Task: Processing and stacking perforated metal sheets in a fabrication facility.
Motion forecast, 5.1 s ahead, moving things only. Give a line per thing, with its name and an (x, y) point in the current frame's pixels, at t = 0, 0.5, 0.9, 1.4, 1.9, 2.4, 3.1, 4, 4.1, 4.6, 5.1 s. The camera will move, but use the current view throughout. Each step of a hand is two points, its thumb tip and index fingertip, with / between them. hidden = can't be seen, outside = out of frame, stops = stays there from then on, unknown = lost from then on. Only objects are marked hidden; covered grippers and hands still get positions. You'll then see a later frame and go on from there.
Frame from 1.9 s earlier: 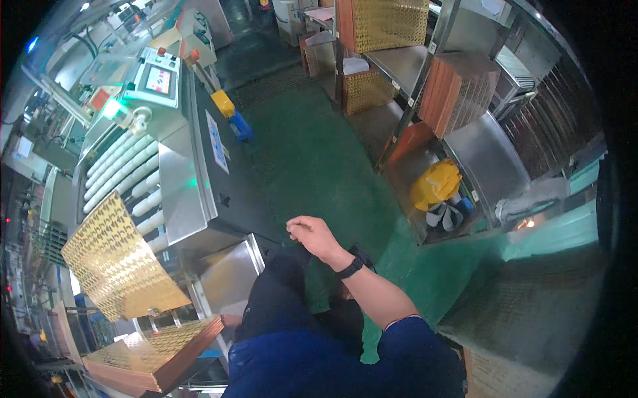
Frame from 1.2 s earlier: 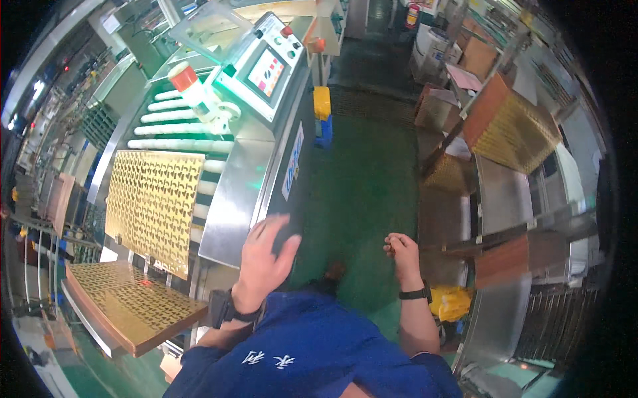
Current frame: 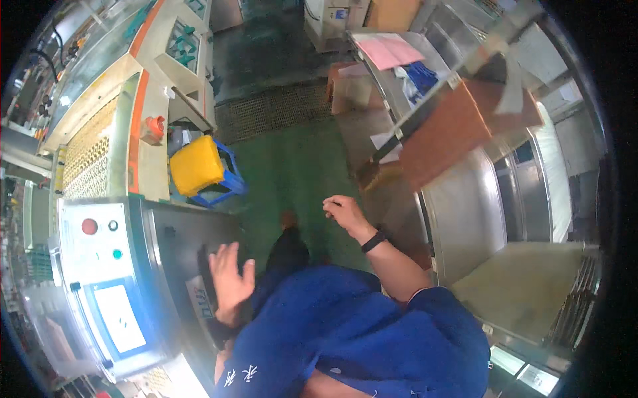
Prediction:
pink document in plastic sleeve: (389, 51) (389, 51) (388, 52) (386, 53) (388, 48) (333, 39) outside outside outside outside outside
left hand: (248, 263)/(234, 245) (216, 166)/(211, 156) (241, 109)/(237, 102) (246, 65)/(246, 62) (245, 36)/(246, 35) (283, 22)/(285, 24) outside outside outside/(235, 1) outside outside
right hand: (326, 207)/(323, 206) (372, 81)/(372, 84) (385, 63)/(388, 72) (383, 64)/(397, 78) (387, 75)/(387, 73) (325, 62)/(320, 63) outside outside outside outside outside

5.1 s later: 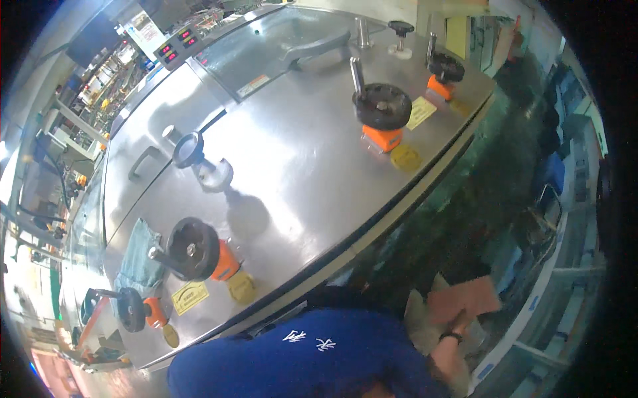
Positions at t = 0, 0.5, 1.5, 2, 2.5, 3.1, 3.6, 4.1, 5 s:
pink document in plastic sleeve: (463, 299) (468, 251) (476, 152) (480, 164) (467, 151) (499, 126) (517, 96) (546, 100) (569, 90)
black handwheel with metal crank: (383, 104) (383, 104) (403, 104) (427, 86) (427, 91) (506, 60) hidden hidden hidden
left hand: (283, 328)/(281, 327) (301, 326)/(298, 326) (353, 101)/(328, 102) (380, 111)/(374, 105) (391, 130)/(372, 118) (488, 91)/(483, 85) (493, 69)/(491, 69) (518, 68)/(518, 68) (535, 62)/(535, 62)
right hand: (465, 305)/(462, 302) (466, 261)/(469, 260) (482, 149)/(480, 155) (480, 163)/(478, 165) (472, 149)/(472, 154) (505, 126)/(502, 129) (523, 101)/(520, 101) (549, 104)/(548, 105) (567, 90)/(567, 89)

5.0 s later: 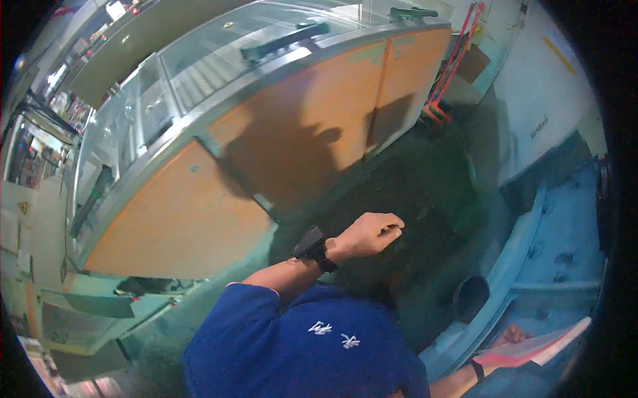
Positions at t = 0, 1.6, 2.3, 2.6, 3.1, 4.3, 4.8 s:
pink document in plastic sleeve: (533, 348) (543, 119) (535, 90) (538, 80) (534, 58) (500, 44) (499, 41)
pale door: (533, 99) (476, 42) (436, 54) (436, 54) hidden hidden hidden
clear plastic strip curtain: hidden (554, 92) (534, 74) (514, 78) (492, 52) hidden hidden
long copper strip: hidden hidden hidden hidden hidden (411, 22) outside
left hand: (399, 235)/(401, 228) (480, 102)/(475, 103) (469, 133)/(462, 135) (493, 157)/(488, 159) (514, 84)/(501, 67) (437, 19)/(432, 20) outside
right hand: (523, 345)/(530, 333) (548, 130)/(544, 128) (543, 93)/(541, 96) (545, 84)/(544, 87) (537, 64)/(537, 62) (510, 49)/(508, 49) (508, 49)/(508, 49)

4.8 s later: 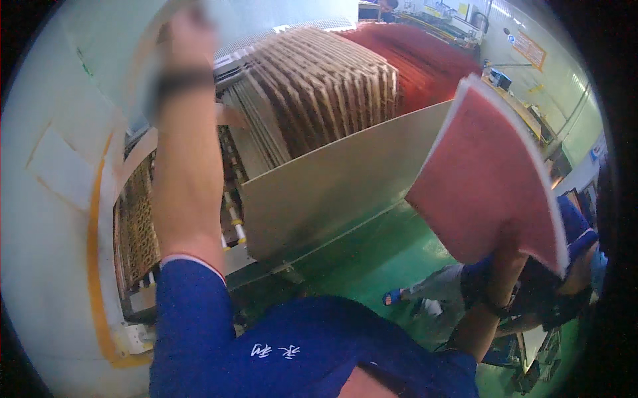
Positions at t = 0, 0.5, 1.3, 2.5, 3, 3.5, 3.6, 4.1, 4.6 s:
pink document in plastic sleeve: (488, 179) (504, 225) hidden hidden hidden hidden hidden hidden hidden
long copper strip: (159, 30) outside (322, 46) (433, 24) (417, 12) outside (288, 4) (299, 31) (292, 48)
long copper strip: (135, 154) (135, 154) (173, 124) outside (278, 1) (301, 45) (301, 45) (301, 45) hidden
long copper strip: (184, 95) (184, 95) (184, 95) (184, 95) (184, 95) (195, 90) (183, 97) (203, 53) (234, 1)
left hand: (197, 14)/(199, 13) (387, 5)/(380, 1) (162, 134)/(168, 138) outside (330, 25)/(323, 20) (201, 75)/(206, 82) (186, 88)/(184, 95) (173, 39)/(174, 41) outside/(116, 0)
right hand: (507, 229)/(510, 221) (512, 257)/(521, 252) (497, 182)/(490, 177) (465, 38)/(479, 24) (437, 16)/(438, 14) outside (331, 9)/(333, 1) (342, 47)/(330, 42) (332, 54)/(330, 50)

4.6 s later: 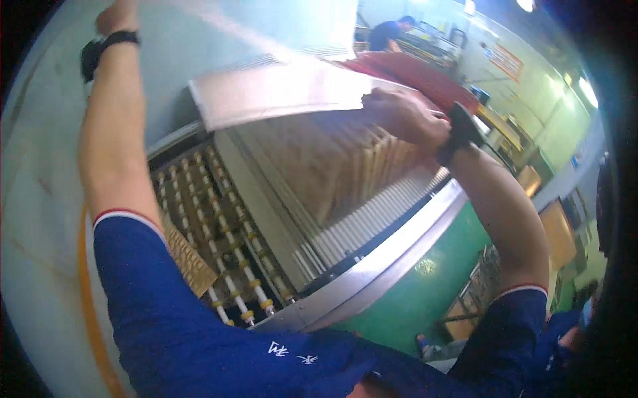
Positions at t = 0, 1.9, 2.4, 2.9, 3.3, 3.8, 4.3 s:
long copper strip: (299, 92) (284, 116) stops
long copper strip: (224, 24) (252, 91) (252, 91) hidden hidden hidden hidden
gold perforated metal sheet: (144, 268) (144, 268) (157, 262) (160, 258) (159, 259) (160, 266) (157, 269)
left hand: (94, 5)/(94, 13) outside (189, 288)/(180, 288) (167, 289)/(159, 287) (157, 308)/(147, 307) (166, 322)/(154, 318) (150, 334)/(149, 329)
right hand: (362, 114)/(358, 107) (477, 133)/(466, 120) (488, 227)/(503, 209) (204, 344)/(200, 329) (174, 345)/(174, 329) (156, 317)/(160, 312) (152, 315)/(156, 312)

